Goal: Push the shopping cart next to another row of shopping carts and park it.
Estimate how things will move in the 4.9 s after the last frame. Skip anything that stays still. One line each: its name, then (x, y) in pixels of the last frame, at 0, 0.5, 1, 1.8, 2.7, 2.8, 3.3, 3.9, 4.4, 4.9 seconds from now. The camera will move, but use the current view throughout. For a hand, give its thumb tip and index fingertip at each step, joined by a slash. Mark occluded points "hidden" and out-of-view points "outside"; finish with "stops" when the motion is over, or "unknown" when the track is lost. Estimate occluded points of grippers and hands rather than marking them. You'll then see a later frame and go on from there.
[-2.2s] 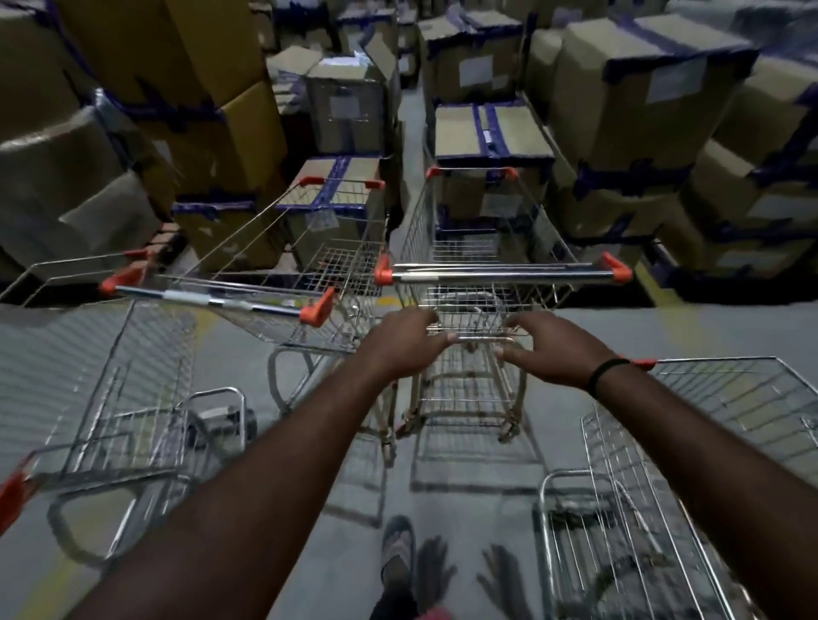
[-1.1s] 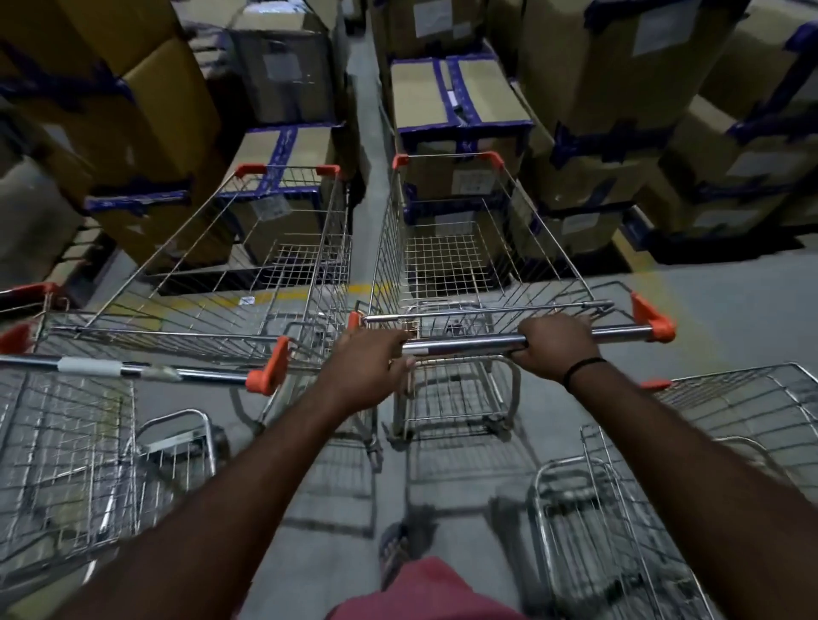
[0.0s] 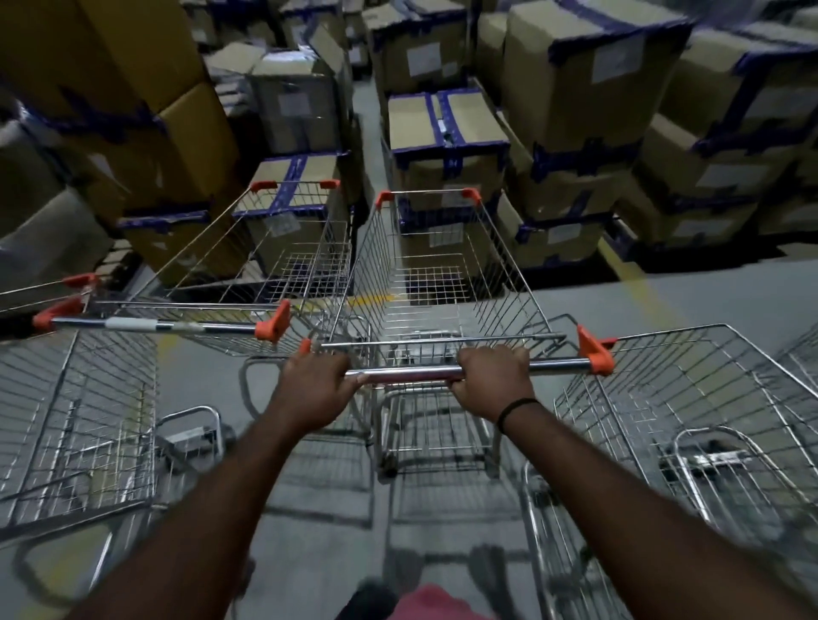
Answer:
wire shopping cart with plain chrome handle and orange corners: (437, 313) (401, 395) (434, 559) outside outside outside outside outside outside hidden
left hand: (366, 369)/(347, 380) (347, 458)/(324, 459) (361, 608)/(330, 589) outside outside outside outside outside outside outside
right hand: (454, 379)/(464, 371) (471, 453)/(508, 462) outside/(568, 618) outside outside outside outside outside outside outside

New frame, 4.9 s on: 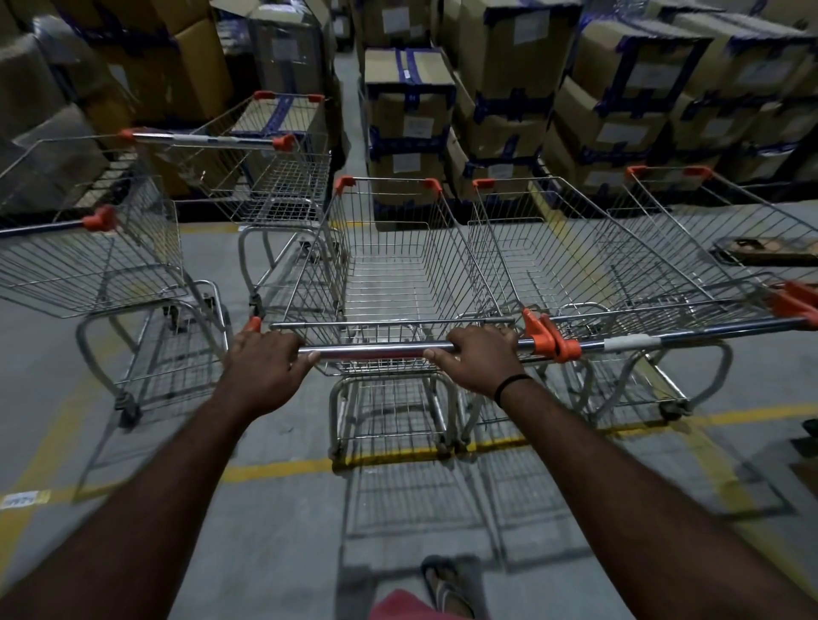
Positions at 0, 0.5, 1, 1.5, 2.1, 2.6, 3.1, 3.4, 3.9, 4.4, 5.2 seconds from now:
wire shopping cart with plain chrome handle and orange corners: (392, 294) (387, 294) (376, 295) (372, 280) (441, 296) stops
wire shopping cart with white label on handle: (262, 166) (262, 166) (262, 166) (262, 166) (262, 166) (262, 166) (262, 166) (267, 156) (278, 164) (275, 177) (259, 197)
left hand: (317, 352)/(301, 353) (319, 351)/(303, 352) (317, 352)/(298, 362) (314, 337)/(305, 344) (219, 256)/(222, 264) (124, 184)/(135, 192) (146, 135)/(149, 141) (164, 124)/(166, 126) (180, 144)/(179, 137) (183, 153)/(179, 163) (123, 216)/(139, 174)
right hand: (427, 346)/(451, 355) (426, 346)/(445, 350) (423, 346)/(450, 359) (406, 317)/(439, 345) (230, 257)/(261, 275) (123, 187)/(153, 196) (156, 127)/(176, 133) (186, 123)/(203, 121) (214, 143)/(236, 150) (213, 151)/(243, 160) (174, 181)/(219, 196)

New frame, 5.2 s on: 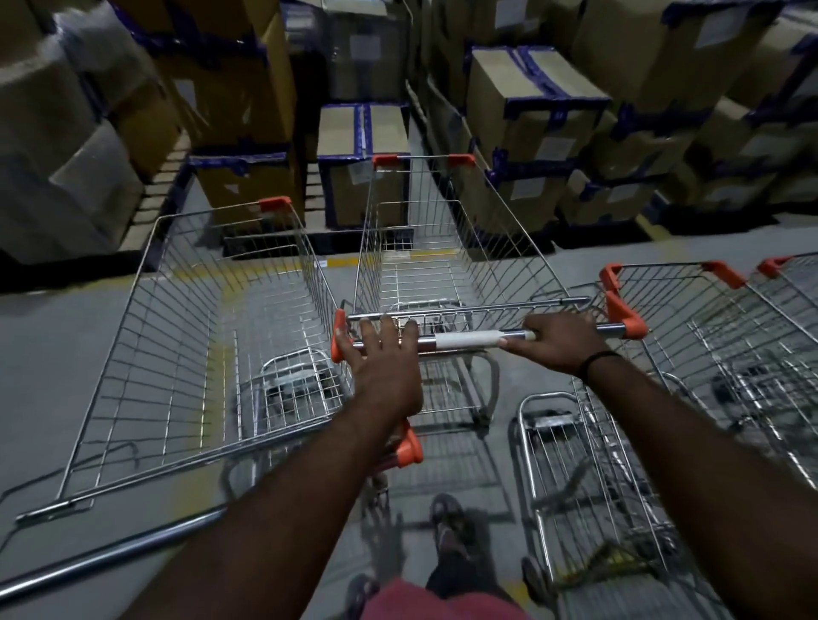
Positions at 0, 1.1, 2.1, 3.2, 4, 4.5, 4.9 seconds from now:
wire shopping cart with white label on handle: (441, 275) (424, 297) (427, 288) (444, 343) (451, 401) (446, 427) (446, 446)
left hand: (400, 391)/(408, 315) (424, 414)/(392, 409) (373, 451)/(379, 373) (470, 566)/(427, 522) outside outside outside
right hand: (500, 343)/(532, 344) (504, 404)/(530, 399) (511, 379)/(535, 376) (597, 515)/(627, 496) outside outside outside

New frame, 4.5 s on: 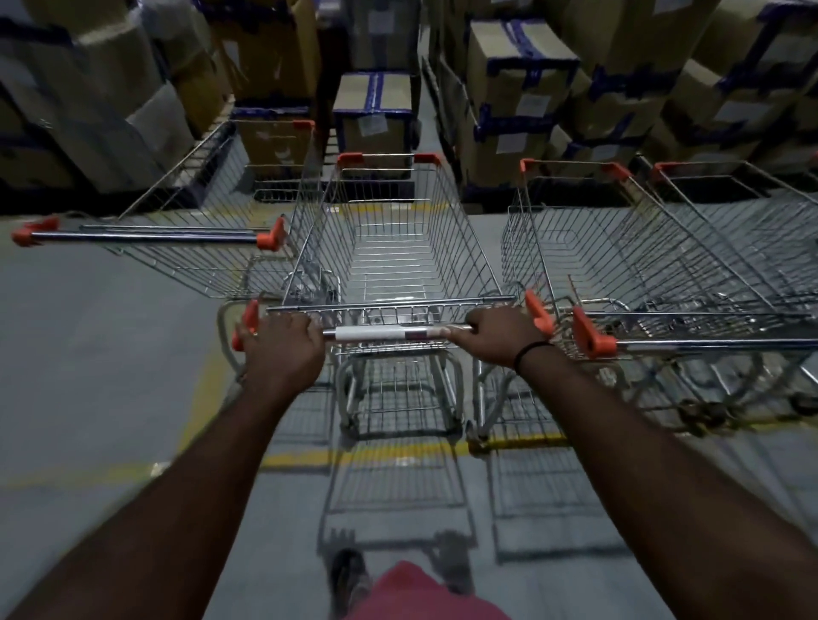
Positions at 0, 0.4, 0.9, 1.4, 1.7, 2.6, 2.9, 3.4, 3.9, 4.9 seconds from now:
wire shopping cart with white label on handle: (394, 271) (391, 281) (393, 282) (397, 277) (402, 278) (425, 277) stops
wire shopping cart missing one orange corner: (227, 217) (227, 217) (227, 217) (227, 217) (227, 217) (227, 217) (227, 217) (238, 212) (238, 192) (238, 167)
left hand: (312, 322)/(306, 340) (325, 341)/(309, 355) (326, 342)/(307, 357) (328, 336)/(304, 354) (322, 336)/(309, 351) (194, 231)/(197, 237) (163, 204)/(166, 211) (195, 219)/(198, 229) (144, 188)/(150, 202) (155, 163)/(134, 182)
right hand: (440, 329)/(471, 338) (442, 355)/(474, 360) (441, 358)/(476, 363) (437, 351)/(473, 362) (428, 340)/(458, 365) (220, 217)/(248, 238) (173, 185)/(198, 202) (205, 217)/(235, 227) (221, 187)/(246, 212) (224, 159)/(255, 183)

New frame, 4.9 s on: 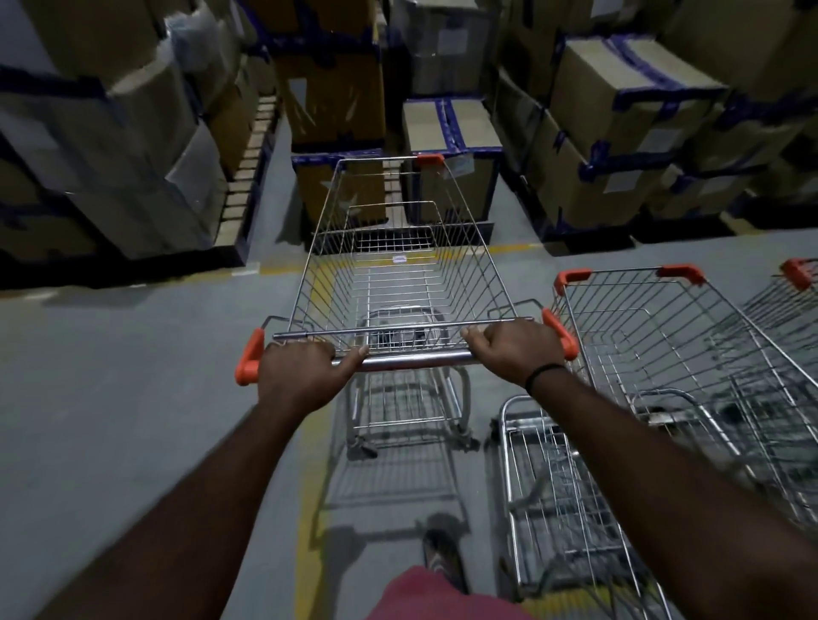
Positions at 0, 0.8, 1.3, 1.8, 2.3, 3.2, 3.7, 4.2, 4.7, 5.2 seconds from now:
wire shopping cart missing one orange corner: (400, 288) (395, 368) (410, 440) (413, 503) (386, 519) (392, 563) (398, 579) stops
left hand: (365, 352)/(321, 374) (338, 515)/(296, 508) outside/(321, 603) outside outside outside outside outside outside outside
right hand: (464, 330)/(495, 353) (476, 475)/(522, 509) (540, 616)/(562, 582) outside outside outside outside outside outside outside

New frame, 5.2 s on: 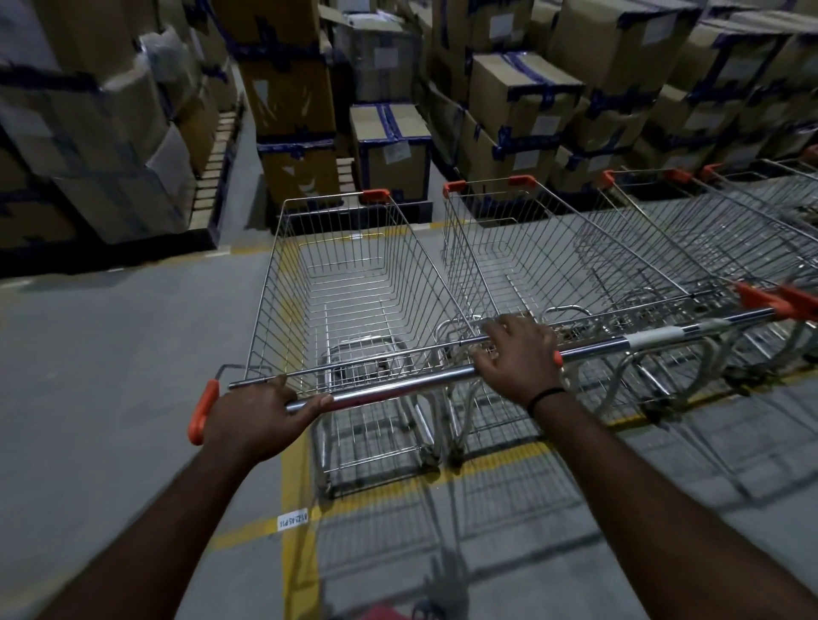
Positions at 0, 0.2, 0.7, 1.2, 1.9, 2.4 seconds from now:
wire shopping cart missing one orange corner: (355, 320) (355, 320) (342, 318) (295, 304) (297, 304) (323, 307)
left hand: (328, 397)/(298, 400) (329, 396)/(295, 402) (327, 394)/(308, 398) (310, 400)/(301, 409) (308, 407)/(292, 420) (321, 372)/(292, 378)
right hand: (476, 347)/(483, 329) (413, 367)/(420, 371) (401, 358)/(428, 385) (404, 358)/(421, 392) (396, 362)/(411, 400) (393, 368)/(420, 396)

